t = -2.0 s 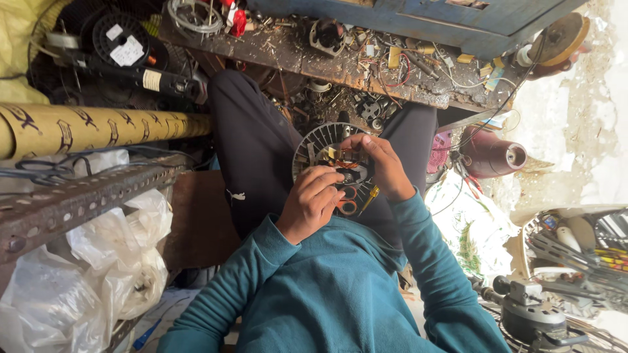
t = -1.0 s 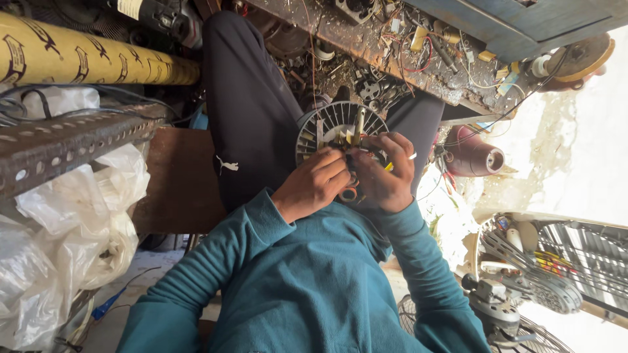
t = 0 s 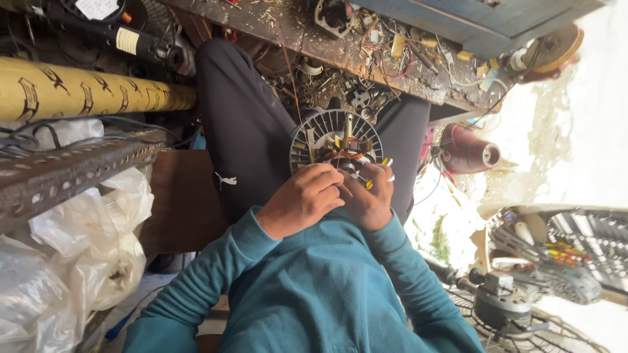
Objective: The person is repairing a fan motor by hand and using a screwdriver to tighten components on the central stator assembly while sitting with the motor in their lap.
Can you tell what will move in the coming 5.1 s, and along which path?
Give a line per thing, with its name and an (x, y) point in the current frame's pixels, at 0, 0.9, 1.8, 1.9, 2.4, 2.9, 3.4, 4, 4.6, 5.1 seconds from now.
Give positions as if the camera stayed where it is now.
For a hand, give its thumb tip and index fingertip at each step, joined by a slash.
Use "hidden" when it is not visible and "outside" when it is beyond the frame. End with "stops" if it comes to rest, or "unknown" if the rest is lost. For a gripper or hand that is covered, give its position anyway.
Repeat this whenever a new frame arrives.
thin copper wire: (294, 93) hidden (297, 73) (295, 71) (291, 74) (271, 61) (267, 92) (276, 115) (278, 107) (280, 100)
yellow-handled screwdriver: (384, 165) (402, 168) hidden hidden hidden hidden hidden (400, 165) hidden hidden
left hand: (340, 202)/(337, 192) (395, 136)/(388, 127) (355, 126)/(341, 127) (355, 123)/(340, 125) (350, 125)/(336, 122) (335, 114)/(319, 111) (331, 136)/(315, 139) (341, 201)/(342, 193) (359, 119)/(351, 115) (342, 166)/(336, 172)
right hand: (339, 184)/(339, 171) (368, 168)/(364, 173) (372, 160)/(377, 148) (365, 159)/(371, 149) (359, 162)/(363, 146) (388, 136)/(359, 129) (386, 120)/(351, 145) (344, 193)/(343, 174) (359, 166)/(367, 166) (374, 125)/(354, 138)

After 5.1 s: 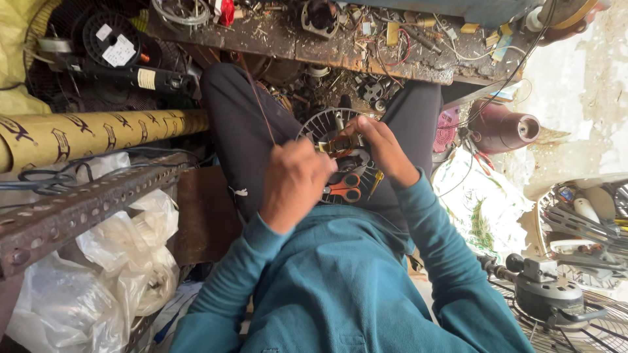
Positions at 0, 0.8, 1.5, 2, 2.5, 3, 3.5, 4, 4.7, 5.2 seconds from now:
thin copper wire: (261, 108) (262, 114) (264, 119) (266, 116) (268, 114) (271, 112) (261, 108) (251, 103) (246, 100) (243, 97)
left hand: (328, 162)/(325, 167) (341, 120)/(332, 115) (338, 193)/(331, 191) (354, 117)/(348, 113) (314, 129)/(308, 133) (335, 192)/(332, 193) (353, 118)/(346, 117) (320, 150)/(309, 156) (356, 131)/(351, 131) (316, 142)/(311, 148)
right hand: (360, 117)/(344, 133) (355, 153)/(362, 155) (346, 180)/(337, 168) (351, 163)/(358, 163) (359, 121)/(343, 142) (341, 186)/(340, 169) (351, 165)/(356, 164) (363, 118)/(347, 137) (351, 172)/(358, 169) (358, 121)/(345, 141)

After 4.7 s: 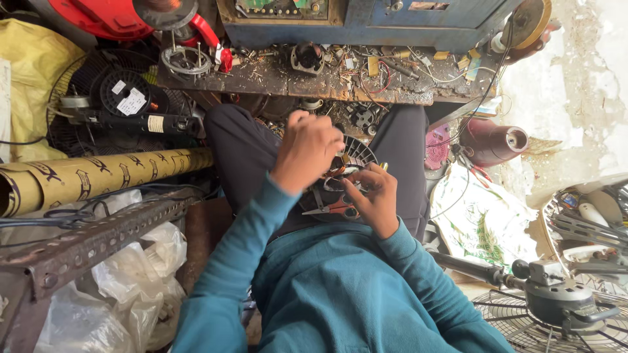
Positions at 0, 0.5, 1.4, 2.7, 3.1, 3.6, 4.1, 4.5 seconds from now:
thin copper wire: (240, 123) (237, 121) hidden hidden (268, 146) (269, 143) (271, 139) (272, 137)
left hand: (343, 144)/(338, 144) (306, 157)/(303, 162) (335, 135)/(328, 135) (332, 145)/(323, 144) (332, 201)/(330, 196) (334, 148)/(329, 157) (305, 148)/(301, 150) (336, 216)/(335, 206)
right hand: (343, 183)/(350, 179) (346, 135)/(335, 156) (351, 164)/(359, 156) (348, 149)/(342, 152) (350, 151)/(346, 144) (342, 191)/(345, 183) (347, 139)/(337, 153) (339, 204)/(332, 190)

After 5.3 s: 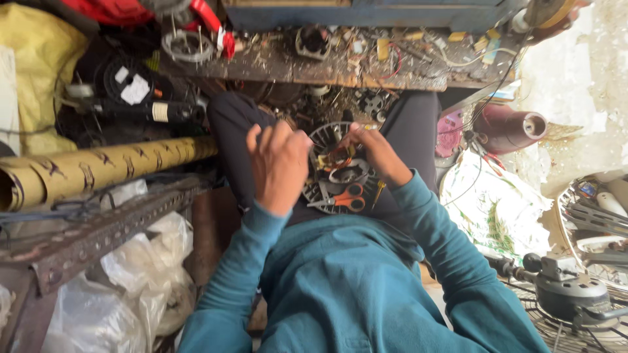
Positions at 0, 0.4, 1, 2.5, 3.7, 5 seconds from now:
left hand: (308, 142)/(304, 145) (347, 209)/(342, 210) (323, 127)/(317, 129) (342, 202)/(338, 202) (320, 140)/(312, 139) (313, 126)/(305, 128)
right hand: (355, 124)/(344, 146) (348, 199)/(342, 188) (353, 129)/(340, 146) (355, 160)/(358, 141) (352, 132)/(342, 146) (356, 135)/(342, 149)

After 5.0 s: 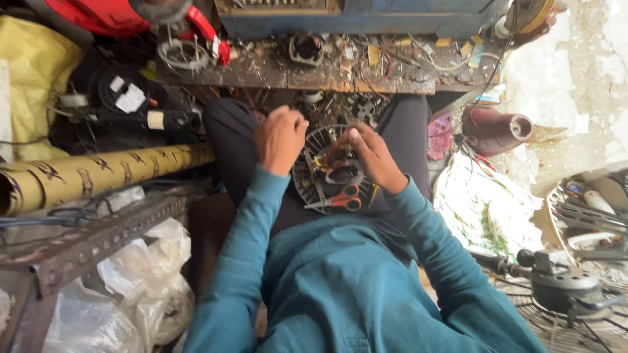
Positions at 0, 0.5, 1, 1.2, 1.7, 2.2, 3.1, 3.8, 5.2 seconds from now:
thin copper wire: hidden (254, 100) (267, 143) (273, 147) hidden hidden hidden (247, 127) hidden
left hand: (310, 124)/(302, 126) (308, 111)/(298, 118) (343, 212)/(340, 193) (335, 210)/(332, 202) (340, 175)/(334, 176) (331, 134)/(326, 128) (338, 176)/(333, 179) (314, 159)/(310, 161) (323, 133)/(315, 130)
right hand: (353, 133)/(339, 147) (354, 134)/(339, 144) (347, 160)/(344, 157) (339, 194)/(339, 185) (348, 186)/(346, 173) (348, 133)/(344, 139) (345, 184)/(349, 176) (351, 126)/(338, 145) (363, 164)/(360, 162)

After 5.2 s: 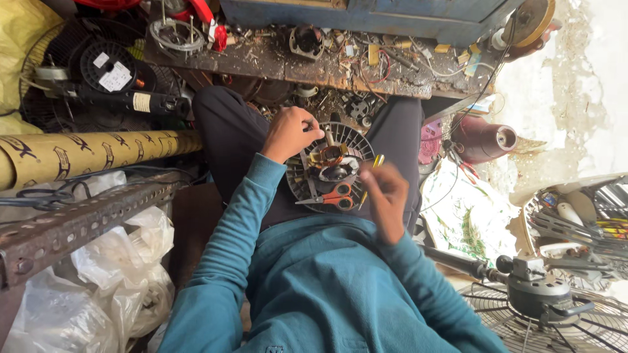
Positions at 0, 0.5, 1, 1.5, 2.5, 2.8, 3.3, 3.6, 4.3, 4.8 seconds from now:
thin copper wire: hidden (250, 124) (268, 123) (265, 125) (259, 130) (257, 129) (255, 130) (265, 137) hidden hidden
left hand: (321, 134)/(314, 131) (313, 157)/(308, 160) (335, 191)/(330, 196) (329, 130)/(324, 125) (333, 194)/(332, 188) (331, 193)/(330, 192) (328, 188)/(326, 185) (333, 198)/(336, 183) (344, 127)/(339, 124) (334, 126)/(328, 124)
right hand: (362, 169)/(359, 167) (353, 132)/(336, 150) (339, 195)/(334, 186) (354, 148)/(364, 132) (344, 176)/(343, 169) (335, 185)/(337, 173) (338, 146)/(323, 147) (339, 150)/(334, 132) (342, 165)/(347, 167) (342, 163)/(347, 162)

